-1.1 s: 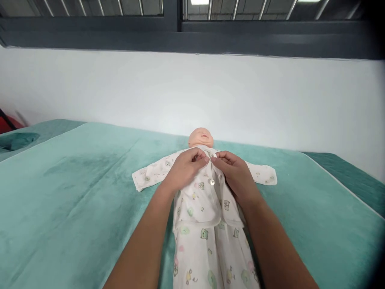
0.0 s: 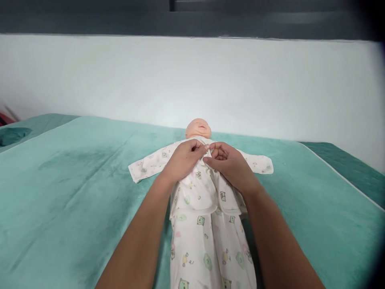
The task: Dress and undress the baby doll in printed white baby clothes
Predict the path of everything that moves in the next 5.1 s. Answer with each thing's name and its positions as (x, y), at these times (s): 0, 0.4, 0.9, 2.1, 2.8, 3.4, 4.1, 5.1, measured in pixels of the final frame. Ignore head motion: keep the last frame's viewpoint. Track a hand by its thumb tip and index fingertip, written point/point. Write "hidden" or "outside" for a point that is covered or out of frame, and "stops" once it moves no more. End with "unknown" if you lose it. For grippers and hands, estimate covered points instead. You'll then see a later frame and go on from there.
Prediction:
left hand: (211, 146)/(200, 157) (208, 149)/(203, 157) (208, 149)/(203, 156) (219, 170)/(211, 171) (218, 164)/(216, 166) (214, 169)/(211, 173) (218, 167)/(210, 163) (221, 168)/(210, 164)
right hand: (206, 157)/(208, 151) (203, 159)/(208, 150) (202, 159)/(207, 149) (214, 153)/(215, 163) (218, 159)/(219, 161) (216, 163)/(216, 160) (210, 173)/(213, 163) (214, 173)/(214, 164)

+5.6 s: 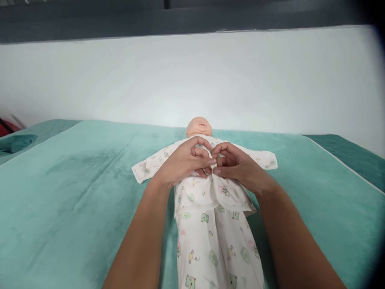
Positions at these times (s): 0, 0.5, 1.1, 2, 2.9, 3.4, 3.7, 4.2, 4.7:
white printed baby shirt: (209, 179) (211, 179) (212, 177) (211, 176) (210, 171) stops
left hand: (221, 161)/(212, 152) (218, 166)/(215, 156) (216, 170)/(217, 164) (214, 165)/(213, 162) (203, 140)/(208, 133) (204, 142)/(208, 137) (203, 144)/(205, 137) stops
right hand: (215, 170)/(215, 156) (217, 168)/(218, 157) (219, 160)/(221, 156) (215, 171)/(217, 167) (228, 147)/(229, 148) (214, 149)/(208, 140) (212, 149)/(205, 138) (213, 139)/(201, 138) (211, 141)/(202, 140)

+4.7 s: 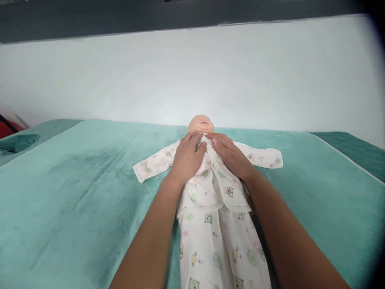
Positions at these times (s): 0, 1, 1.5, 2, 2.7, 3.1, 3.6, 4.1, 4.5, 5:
white printed baby pants: (222, 251) (222, 251) (222, 251) (222, 251) (222, 251) (222, 251) (222, 251) (222, 251) (222, 251) (221, 229)
left hand: (204, 143)/(207, 135) (204, 143)/(207, 135) (201, 139)/(205, 134) (149, 171)/(147, 157) (136, 161)/(135, 146) (136, 178)/(137, 159) (140, 189)/(137, 173) (142, 186)/(139, 175) stops
right hand: (214, 139)/(204, 138) (212, 142)/(206, 136) (226, 141)/(221, 139) (263, 160)/(265, 155) (286, 157)/(280, 154) (257, 191)/(255, 180) (254, 230)/(251, 212) (193, 218)/(186, 230) (180, 226)/(176, 230) outside

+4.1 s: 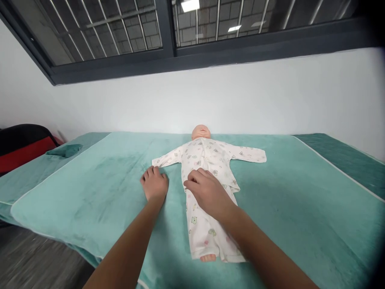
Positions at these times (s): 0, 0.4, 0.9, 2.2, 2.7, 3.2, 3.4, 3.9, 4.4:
white printed baby pants: (206, 226) (206, 226) (214, 199) (213, 222) (212, 221) (211, 223) (211, 223) (208, 227) (208, 227)
right hand: (195, 183)/(191, 190) (187, 191)/(185, 194) (190, 229)/(188, 227) (209, 265)/(203, 273) (239, 260)/(238, 252) (239, 271)/(236, 270) (241, 265)/(242, 264) (227, 165)/(226, 166) unknown

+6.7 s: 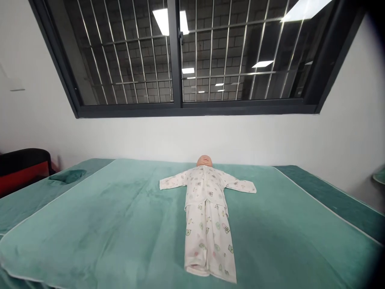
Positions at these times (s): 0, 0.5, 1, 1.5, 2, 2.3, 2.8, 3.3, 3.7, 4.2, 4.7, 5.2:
bundle of white clothes with teal prints: hidden hidden (164, 244) (194, 219) (265, 210) (275, 221) stops

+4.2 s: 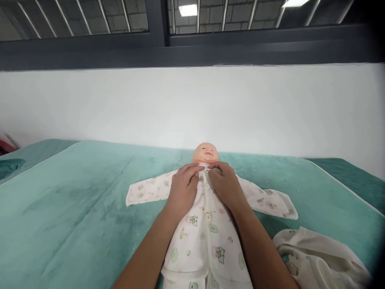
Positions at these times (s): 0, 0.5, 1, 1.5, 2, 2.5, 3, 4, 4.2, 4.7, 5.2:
white printed baby shirt: (205, 218) (205, 222) (207, 219) (207, 219) (207, 221) (209, 225) (211, 227) (209, 226) (210, 228) stops
left hand: (196, 172)/(207, 168) (198, 176)/(206, 168) (199, 175)/(206, 166) (200, 176)/(207, 165) (198, 180)/(203, 169) (200, 188)/(208, 181) (205, 192)/(214, 182) (205, 192)/(210, 183) (204, 194)/(214, 186) (201, 194)/(214, 186) (207, 199)/(209, 201)
right hand: (214, 172)/(209, 168) (213, 169)/(211, 169) (213, 168)/(211, 168) (214, 167)/(211, 167) (213, 169)/(208, 168) (230, 174)/(223, 170) (222, 188)/(215, 186) (213, 187)/(210, 180) (213, 188)/(211, 182) (219, 186)/(213, 183) (216, 195)/(210, 197)

